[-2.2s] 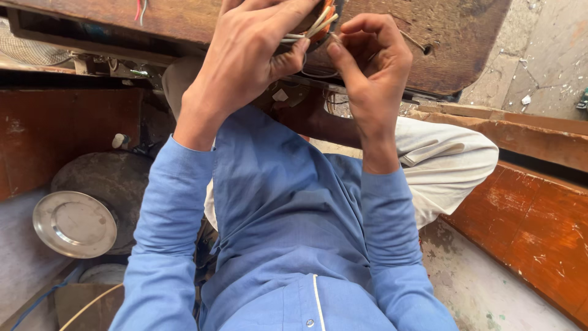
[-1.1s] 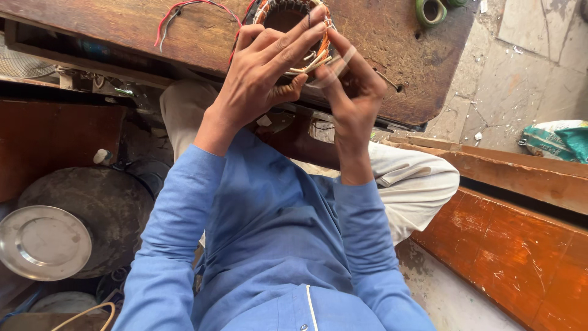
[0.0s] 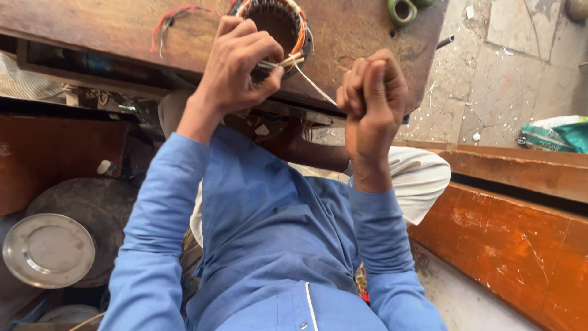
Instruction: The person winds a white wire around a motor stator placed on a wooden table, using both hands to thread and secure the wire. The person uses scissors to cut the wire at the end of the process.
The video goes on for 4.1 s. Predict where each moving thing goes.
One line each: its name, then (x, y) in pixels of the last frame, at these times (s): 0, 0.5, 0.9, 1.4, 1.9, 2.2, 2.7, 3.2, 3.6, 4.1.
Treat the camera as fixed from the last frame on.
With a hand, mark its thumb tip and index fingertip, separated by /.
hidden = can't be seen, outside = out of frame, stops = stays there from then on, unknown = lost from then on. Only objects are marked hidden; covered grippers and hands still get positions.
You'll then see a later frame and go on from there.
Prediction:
white binding wire: (316, 86) (294, 68) (304, 74) (296, 66) (299, 68) (313, 62) (309, 54) (302, 75) (321, 66) (297, 64)
left hand: (276, 68)/(272, 64) (274, 59)/(282, 43) (284, 69)/(301, 56) (288, 64)/(305, 49) (293, 50)/(299, 37) (294, 54)/(300, 45) (294, 73)/(302, 49) (291, 63)/(299, 48) (290, 63)/(299, 38) (293, 64)/(281, 60)
right hand: (382, 67)/(367, 87) (294, 78)/(300, 78) (305, 81)/(311, 95) (298, 66)/(324, 72) (304, 74)/(308, 81) (334, 60)/(329, 74) (309, 52)/(321, 58) (304, 93)/(310, 101) (309, 55)/(310, 41) (306, 60)/(316, 79)

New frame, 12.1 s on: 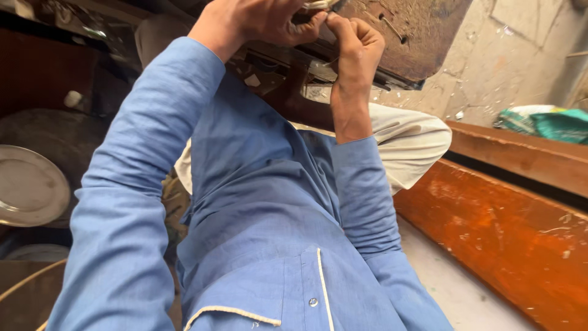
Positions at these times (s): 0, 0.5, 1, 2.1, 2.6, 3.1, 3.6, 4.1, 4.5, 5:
white binding wire: (329, 13) (340, 48) (321, 77) (369, 17) (356, 6) (356, 15) (353, 10) (350, 10) (348, 33) (341, 19)
motor stator with copper windings: hidden (291, 1) (297, 2) outside stops
right hand: (335, 18)/(340, 45) (337, 89)/(344, 56) (336, 126)/(331, 126) outside outside outside outside (352, 12)/outside (333, 38)/(348, 3) (347, 34)/(355, 3)

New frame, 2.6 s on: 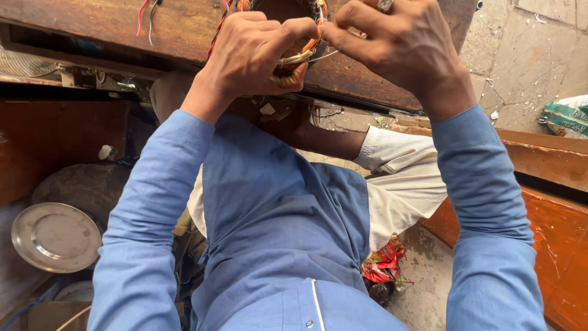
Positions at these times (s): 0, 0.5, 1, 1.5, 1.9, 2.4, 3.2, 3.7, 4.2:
white binding wire: (324, 56) (327, 64) (324, 59) (320, 60) (324, 79) (313, 69) (316, 65) (322, 91) (314, 155)
motor stator with copper windings: (283, 22) (280, 22) (281, 21) (281, 23) (283, 25) (283, 23) (284, 28) (283, 11) (290, 9)
left hand: (298, 59)/(307, 31) (295, 60)/(306, 29) (303, 59)/(300, 38) (310, 68)/(310, 41) (310, 71)/(309, 40) (305, 69)/(311, 48) (296, 56)/(286, 58) (302, 53)/(289, 50) (309, 39)/(297, 31)
right hand: (346, 31)/(335, 30) (338, 34)/(328, 32) (331, 37)/(328, 36) (323, 61)/(321, 40) (311, 84)/(318, 52) (322, 80)/(323, 54) (346, 77)/(378, 48) (380, 140)/(407, 105) (365, 150)/(361, 158)

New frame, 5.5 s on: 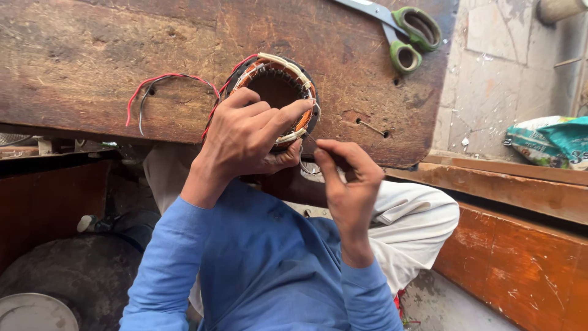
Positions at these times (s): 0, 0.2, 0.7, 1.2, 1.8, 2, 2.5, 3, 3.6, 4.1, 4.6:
white binding wire: (310, 152) (310, 141) (303, 171) (310, 158) (319, 141) (311, 134) (312, 137) (311, 137) (317, 135) (314, 138) (318, 107)
left hand: (300, 136)/(309, 100) (296, 139)/(312, 97) (303, 144)/(303, 103) (297, 133)/(306, 102) (306, 143)/(305, 97) (309, 141)/(301, 95) (301, 131)/(297, 96) (304, 131)/(306, 97) (300, 128)/(304, 96) (305, 135)/(308, 97) (309, 143)/(309, 94)
right hand: (318, 153)/(320, 143) (310, 144)/(313, 130) (316, 168)/(320, 140) (335, 159)/(341, 137) (311, 143)/(313, 137) (313, 138)/(316, 133) (321, 140)/(319, 129) (314, 147)/(328, 133) (327, 142)/(326, 136) (349, 139)/(337, 128) (315, 113)/(318, 95)

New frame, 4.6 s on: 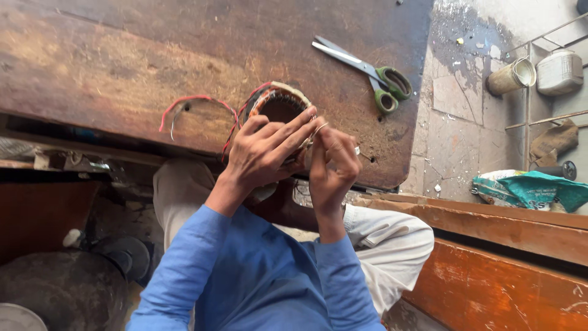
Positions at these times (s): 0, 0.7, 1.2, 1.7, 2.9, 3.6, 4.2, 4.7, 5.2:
white binding wire: (319, 129) (319, 122) (320, 140) (305, 171) (304, 155) (317, 155) (311, 156) (306, 152) (312, 174)
left hand: (308, 159)/(313, 117) (306, 159)/(314, 123) (306, 157)/(302, 135) (291, 157)/(292, 146) (294, 158)/(292, 144) (295, 156)/(302, 144) (294, 161)/(300, 143) (293, 160)/(298, 143) (291, 170)/(299, 150)
right hand: (315, 134)/(320, 119) (314, 129)/(317, 120) (347, 140)/(346, 133) (340, 188)/(346, 185) (311, 163)/(314, 155) (336, 158)/(327, 174) (346, 154)/(342, 165) (316, 142)/(315, 143) (354, 163)/(371, 151)

